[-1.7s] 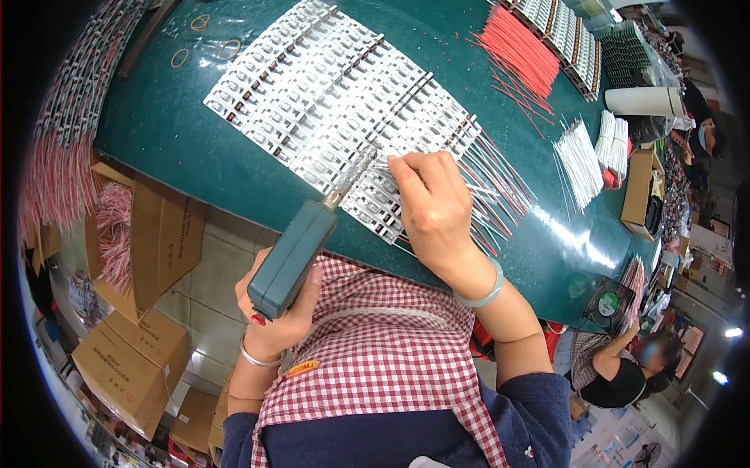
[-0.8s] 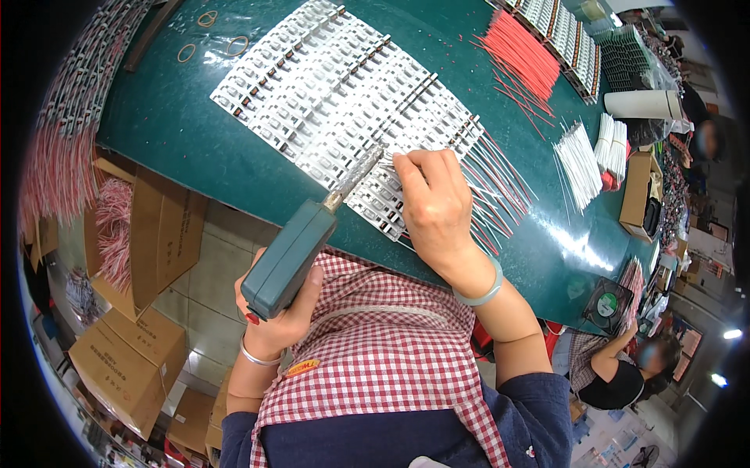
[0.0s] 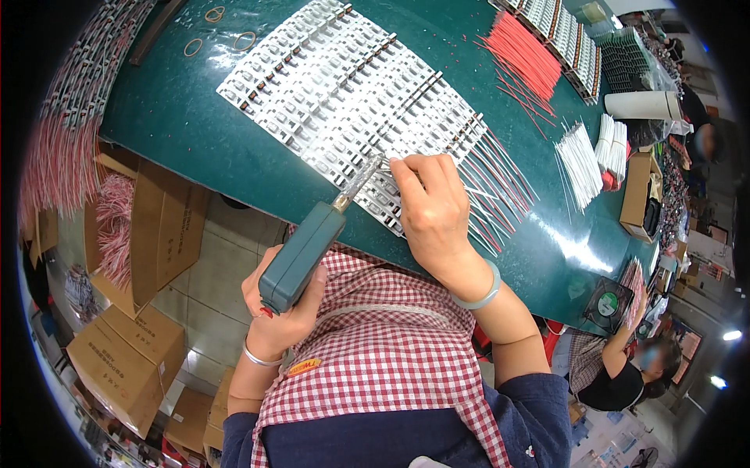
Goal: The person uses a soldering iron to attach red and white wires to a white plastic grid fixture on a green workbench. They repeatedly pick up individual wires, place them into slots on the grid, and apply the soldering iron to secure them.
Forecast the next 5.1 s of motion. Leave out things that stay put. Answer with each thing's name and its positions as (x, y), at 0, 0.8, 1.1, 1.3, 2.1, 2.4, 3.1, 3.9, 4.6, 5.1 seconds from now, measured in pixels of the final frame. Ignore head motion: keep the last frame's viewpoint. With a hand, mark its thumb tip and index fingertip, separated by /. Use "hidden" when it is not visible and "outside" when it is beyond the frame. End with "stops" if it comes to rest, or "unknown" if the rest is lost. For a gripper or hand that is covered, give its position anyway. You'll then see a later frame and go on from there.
dark green soldering gun: (312, 241) (295, 250) (303, 250) (309, 248) (293, 255) (298, 257) (285, 264) (294, 266) (284, 268) (289, 272)
small bunch of white wires: (393, 167) (390, 171) (386, 173) (385, 173) (381, 179) (378, 180) (378, 180) (374, 187) (373, 187) (368, 191)
left hand: (319, 271)/(313, 257) (311, 279)/(300, 262) (314, 278)/(305, 262) (315, 277)/(307, 262) (309, 284)/(298, 266) (310, 285)/(300, 269) (302, 290)/(290, 272) (305, 291)/(297, 279) (300, 293)/(290, 278) (301, 295)/(293, 283)
right hand: (405, 185)/(401, 160) (403, 190)/(398, 167) (398, 191)/(392, 168) (399, 190)/(392, 167) (394, 197)/(390, 174) (390, 197)/(387, 175) (394, 199)/(386, 172) (389, 200)/(379, 186) (388, 202)/(380, 185) (383, 210)/(371, 191)

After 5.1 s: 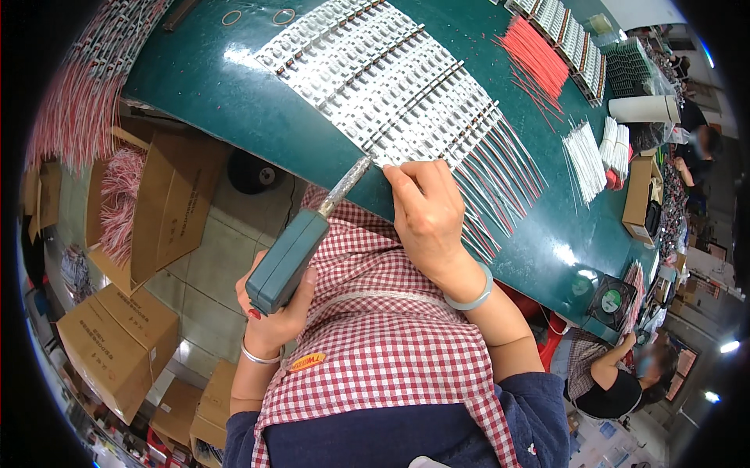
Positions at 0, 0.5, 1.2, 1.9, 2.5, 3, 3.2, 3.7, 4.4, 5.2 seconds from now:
dark green soldering gun: (299, 248) (307, 246) (275, 233) hidden (174, 108) (215, 101) (235, 105) (234, 112) (357, 102) (400, 113)
small bunch of red wires: hidden hidden hidden (539, 77) (533, 66) (570, 69) (562, 74) (539, 89) (500, 115) (500, 118)
left hand: (309, 274)/(302, 260) (313, 269)/(305, 259) (295, 263)/(281, 241) unknown
right hand: (401, 188)/(392, 167) (401, 188)/(393, 167) (416, 178)/(413, 166) (538, 91)/(542, 68) (530, 70)/(529, 65) (557, 75)/(552, 72) (530, 87)/(528, 84) (509, 98)/(504, 94) (482, 109)/(479, 92) (478, 121)/(478, 94)

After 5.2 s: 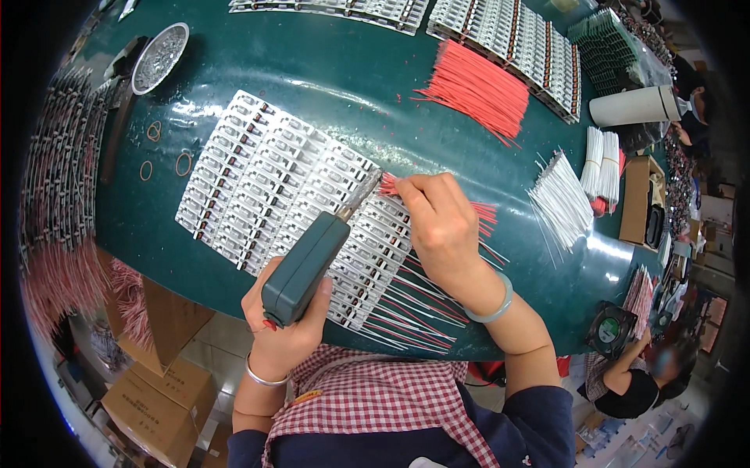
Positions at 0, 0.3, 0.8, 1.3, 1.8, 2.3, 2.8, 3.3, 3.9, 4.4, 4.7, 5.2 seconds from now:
dark green soldering gun: (316, 249) (314, 252) (297, 260) (305, 265) (311, 266) (296, 275) (303, 277) (305, 279) (293, 291) (303, 289) (290, 295) (291, 299)
small bunch of red wires: (437, 200) (436, 201) (436, 202) (431, 208) (432, 209) (431, 211) (426, 217) (427, 217) (423, 226) (420, 225) (420, 225) (414, 234)
left hand: (324, 281)/(316, 266) (323, 282)/(314, 269) (315, 291)/(302, 278) (315, 293)/(307, 277) (318, 293)/(310, 282) (311, 304)/(297, 285) (311, 305)/(303, 290) (313, 306)/(305, 293) (305, 318)/(295, 301) (309, 315)/(302, 302) (304, 319)/(294, 306) (302, 323)/(292, 307)
right hand: (413, 208)/(405, 182) (412, 208)/(406, 182) (413, 209)/(407, 181) (408, 216)/(400, 189) (407, 217)/(401, 191) (406, 218)/(399, 192) (402, 227)/(394, 201) (401, 226)/(394, 201) (399, 236)/(390, 212) (396, 235)/(387, 210) (396, 235)/(387, 210) (393, 246)/(383, 220)

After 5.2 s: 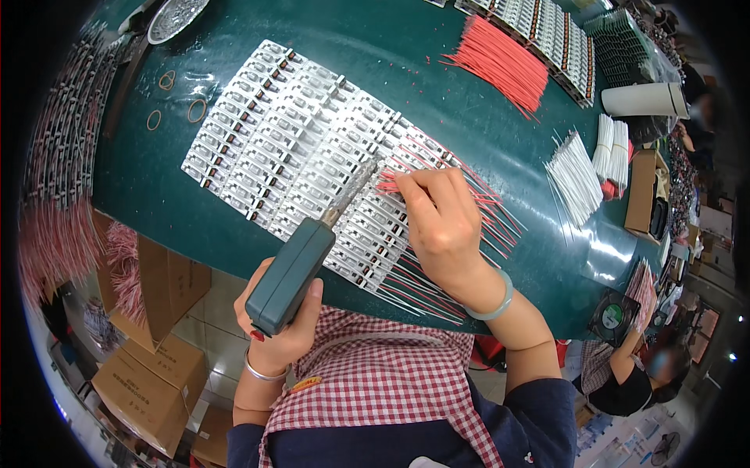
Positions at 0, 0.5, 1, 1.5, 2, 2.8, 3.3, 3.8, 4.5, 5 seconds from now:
dark green soldering gun: (302, 257) (309, 256) (294, 267) (304, 266) (286, 275) (297, 278) (300, 276) (288, 281) (296, 283) (285, 290)
small bunch of red wires: (437, 193) (437, 192) (433, 200) (431, 201) (431, 202) (423, 211) (422, 211) (421, 211) (415, 220) (414, 220)
left hand: (313, 285)/(304, 266) (314, 285)/(308, 270) (309, 293)/(297, 274) (311, 293)/(302, 276) (301, 298)/(288, 282) (307, 304)/(298, 287) (306, 303)/(298, 288) (302, 307)/(291, 290) (304, 309)/(294, 294) (298, 314)/(290, 297)
right hand: (413, 205)/(407, 176) (414, 204)/(405, 176) (408, 211)/(402, 183) (405, 212)/(399, 184) (404, 212)/(398, 184) (399, 223)/(391, 195) (397, 221)/(390, 197) (399, 223)/(391, 195) (393, 229)/(384, 204) (390, 231)/(384, 205)

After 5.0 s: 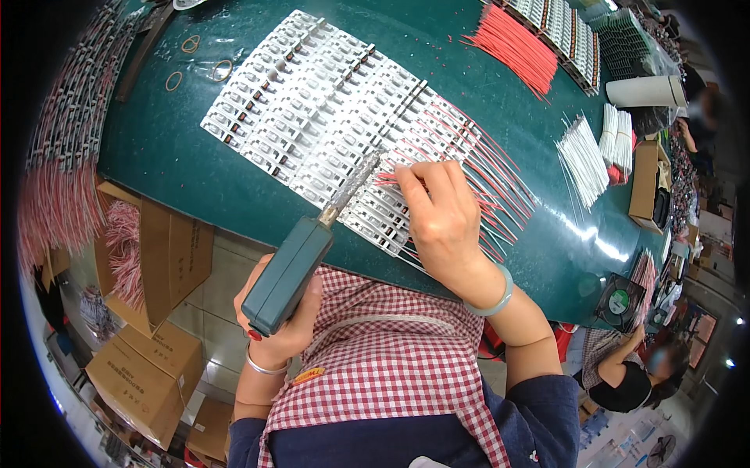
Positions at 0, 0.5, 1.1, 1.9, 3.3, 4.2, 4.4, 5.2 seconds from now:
dark green soldering gun: (300, 256) (297, 261) (307, 260) (294, 269) (292, 278) (285, 283) (284, 283) (295, 284)
small bunch of red wires: (436, 186) (430, 193) (430, 194) (425, 199) (419, 209) (418, 210) (417, 209) (413, 218)
left hand: (313, 283)/(304, 264) (311, 287)/(299, 267) (315, 287)/(306, 269) (307, 293)/(297, 276) (304, 302)/(292, 284) (300, 305)/(290, 290) (300, 305)/(288, 290) (303, 308)/(293, 294)
right hand: (412, 197)/(407, 169) (407, 201)/(400, 177) (409, 202)/(401, 177) (400, 209)/(396, 186) (391, 214)/(387, 195) (391, 215)/(386, 196) (390, 214)/(386, 195) (390, 225)/(381, 202)

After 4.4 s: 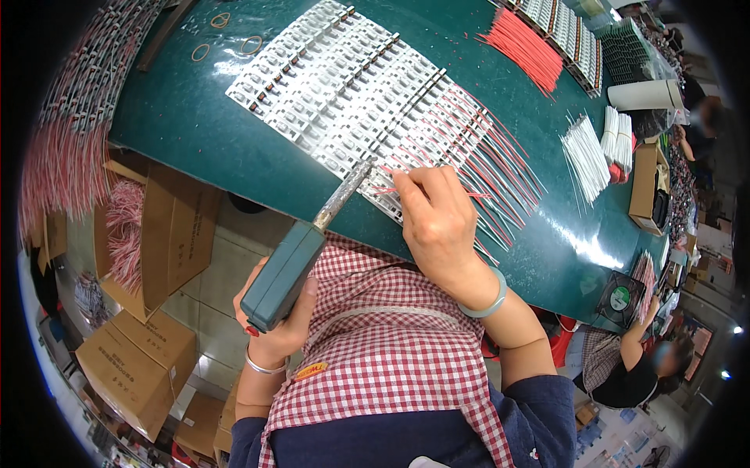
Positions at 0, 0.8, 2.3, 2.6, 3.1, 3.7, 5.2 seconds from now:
dark green soldering gun: (294, 259) (304, 261) (299, 270) (298, 270) (294, 272) (252, 270) hidden
small bunch of red wires: (431, 190) (426, 199) (419, 209) (420, 207) (420, 207) (534, 211) (534, 211)
left hand: (309, 283)/(297, 266) (311, 286)/(302, 271) (308, 293)/(298, 280) (309, 294)/(297, 277) (307, 295)/(294, 279) (275, 285)/(259, 270) (187, 107)/(193, 74)
right hand: (405, 194)/(402, 174) (404, 205)/(397, 181) (390, 204)/(383, 190) (393, 204)/(383, 190) (394, 203)/(384, 190) (394, 201)/(385, 188) (351, 174)/(357, 161)

